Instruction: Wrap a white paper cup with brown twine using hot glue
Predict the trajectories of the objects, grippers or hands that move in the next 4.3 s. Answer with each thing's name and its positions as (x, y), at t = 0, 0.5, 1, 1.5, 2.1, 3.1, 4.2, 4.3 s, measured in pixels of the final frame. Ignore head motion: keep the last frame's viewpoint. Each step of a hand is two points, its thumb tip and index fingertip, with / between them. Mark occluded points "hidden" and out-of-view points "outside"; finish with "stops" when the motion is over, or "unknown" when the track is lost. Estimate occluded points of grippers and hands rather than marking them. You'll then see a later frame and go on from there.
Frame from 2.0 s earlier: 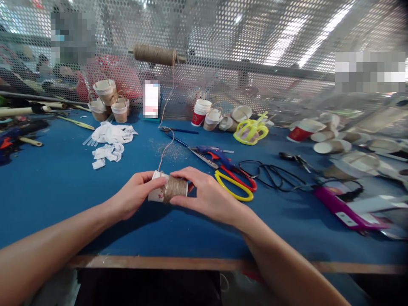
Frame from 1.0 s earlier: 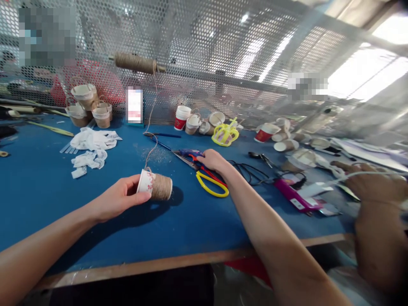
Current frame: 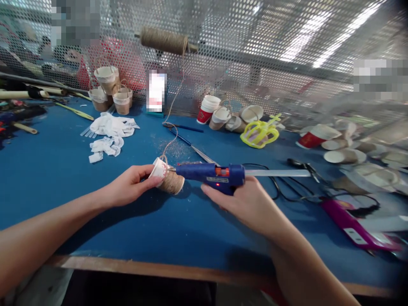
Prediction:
left hand: (165, 178)/(172, 176) (165, 176)/(174, 174) (165, 177)/(175, 175) (165, 180)/(172, 179) (161, 184)/(168, 184) (160, 184)/(163, 187) stops
right hand: (202, 185)/(211, 192) (205, 190)/(208, 198) (205, 193)/(208, 199) (208, 191)/(212, 200) (208, 188)/(217, 196) (209, 189)/(221, 198) stops

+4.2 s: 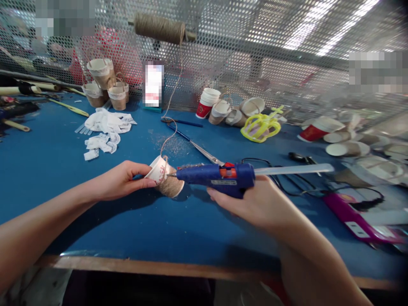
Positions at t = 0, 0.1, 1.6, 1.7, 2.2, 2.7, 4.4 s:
blue hot glue gun: (222, 177) (222, 174) (222, 171) (220, 171) (216, 182) (220, 170) (219, 147)
left hand: (158, 184)/(161, 185) (157, 184)/(161, 185) (157, 184)/(159, 187) (157, 183)/(160, 185) (160, 181)/(165, 180) (156, 183)/(160, 186) (160, 177)/(167, 176)
right hand: (209, 188)/(217, 196) (208, 185)/(218, 195) (207, 184)/(218, 197) (207, 184)/(218, 196) (206, 193)/(211, 200) (207, 182)/(222, 194) (221, 142)/(222, 145)

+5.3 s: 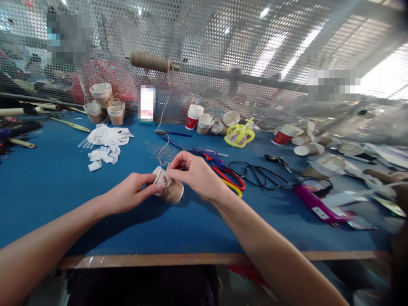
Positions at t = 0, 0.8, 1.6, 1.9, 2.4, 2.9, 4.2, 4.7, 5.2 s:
twine-wrapped white paper cup: hidden (172, 193) (173, 185) (173, 176) (169, 183) (167, 184) (172, 186) (165, 179) (163, 179)
right hand: (168, 171)/(171, 168) (176, 171)/(173, 167) (173, 183)/(167, 165) (167, 194)/(170, 157) (163, 202)/(164, 162) (162, 204)/(162, 164) (164, 207)/(164, 160) (167, 195)/(170, 161) (167, 193)/(165, 166)

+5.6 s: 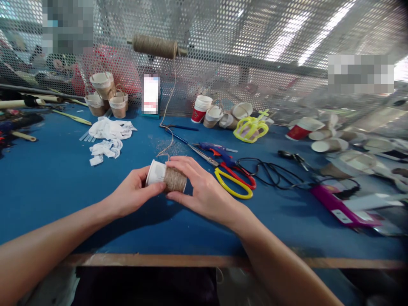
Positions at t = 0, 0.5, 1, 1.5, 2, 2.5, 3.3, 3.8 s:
twine-wrapped white paper cup: (166, 178) (167, 178) (173, 192) (173, 190) (176, 196) (176, 195) (173, 188) (169, 180)
blue hot glue gun: (221, 154) (221, 154) (221, 154) (221, 154) (221, 154) (221, 154) (238, 134) (229, 165)
brown twine strand: (172, 139) (172, 139) (165, 139) (162, 133) stops
left hand: (167, 183)/(169, 178) (167, 185)/(170, 181) (170, 201)/(171, 200) (171, 198)/(176, 196) (173, 203)/(177, 204) (174, 202)/(179, 200) (171, 196)/(175, 194) (167, 188)/(172, 185)
right hand: (170, 193)/(165, 166) (183, 168)/(183, 158) (161, 163)/(155, 164) (209, 136)/(206, 141) (171, 144)/(160, 163) (162, 142)/(166, 149) (223, 150)/(226, 152) (211, 181)/(215, 186)

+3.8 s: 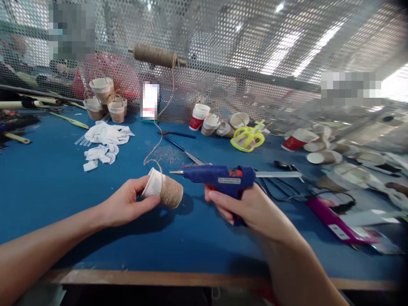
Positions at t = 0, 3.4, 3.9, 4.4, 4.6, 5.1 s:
blue hot glue gun: (223, 179) (214, 193) (214, 194) (214, 193) (213, 191) (207, 207)
left hand: (161, 197)/(166, 193) (157, 204)/(165, 201) (155, 205)/(165, 201) (155, 206)/(163, 205) (156, 205)/(165, 204) (157, 202)/(169, 197)
right hand: (206, 192)/(209, 197) (203, 200)/(195, 198) (200, 204)/(196, 202) (199, 204)/(198, 204) (199, 202)/(195, 200) (198, 212)/(195, 219)

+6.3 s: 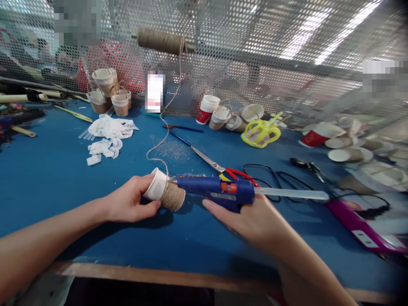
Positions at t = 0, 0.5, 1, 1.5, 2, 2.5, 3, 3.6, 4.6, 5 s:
twine-wrapped white paper cup: (166, 191) (162, 188) (165, 190) (165, 191) (165, 192) (165, 192) (165, 193) (165, 192) (165, 189) (170, 199)
blue hot glue gun: (221, 190) (220, 189) (219, 188) (217, 187) (216, 187) (218, 188) (216, 188) (224, 191) (220, 151) (230, 160)
left hand: (159, 203)/(168, 200) (163, 200)/(177, 193) (160, 203)/(171, 197) (158, 204)/(166, 203) (158, 206)/(168, 204) (159, 206)/(168, 206) (158, 205)/(168, 205) (159, 206)/(169, 202) (159, 203)/(164, 201) (160, 212)/(162, 215)

